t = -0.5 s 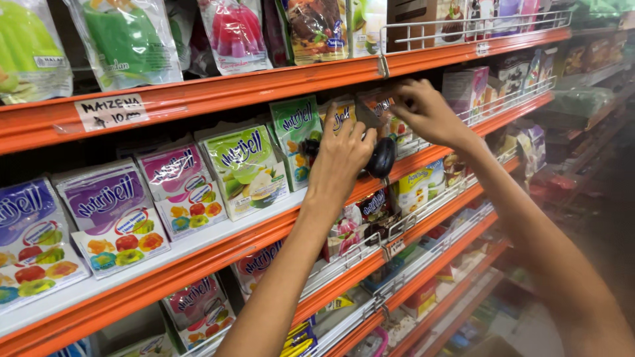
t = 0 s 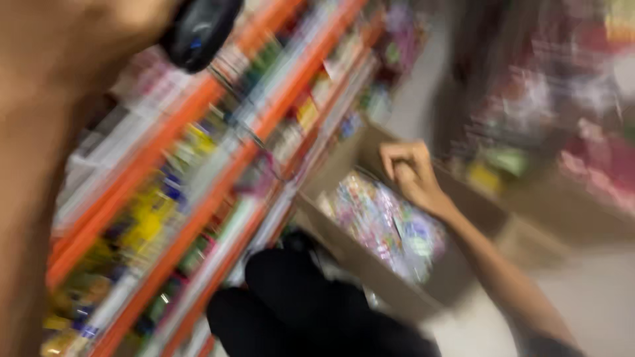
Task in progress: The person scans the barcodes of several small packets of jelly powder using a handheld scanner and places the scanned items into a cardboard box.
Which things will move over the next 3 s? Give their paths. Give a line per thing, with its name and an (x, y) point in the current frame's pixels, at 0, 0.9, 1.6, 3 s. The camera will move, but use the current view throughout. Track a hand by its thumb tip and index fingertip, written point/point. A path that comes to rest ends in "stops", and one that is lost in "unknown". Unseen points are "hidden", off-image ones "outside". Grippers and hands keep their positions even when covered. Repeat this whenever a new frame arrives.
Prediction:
black handheld barcode scanner: (277, 81) (347, 231) (351, 231) (260, 289)
yellow and white jelly powder packet: hidden (344, 174) (368, 181) (262, 248)
right hand: (396, 163)/(399, 169) (343, 198)/(342, 177) (373, 177)/(373, 168) (266, 244)/(264, 241)

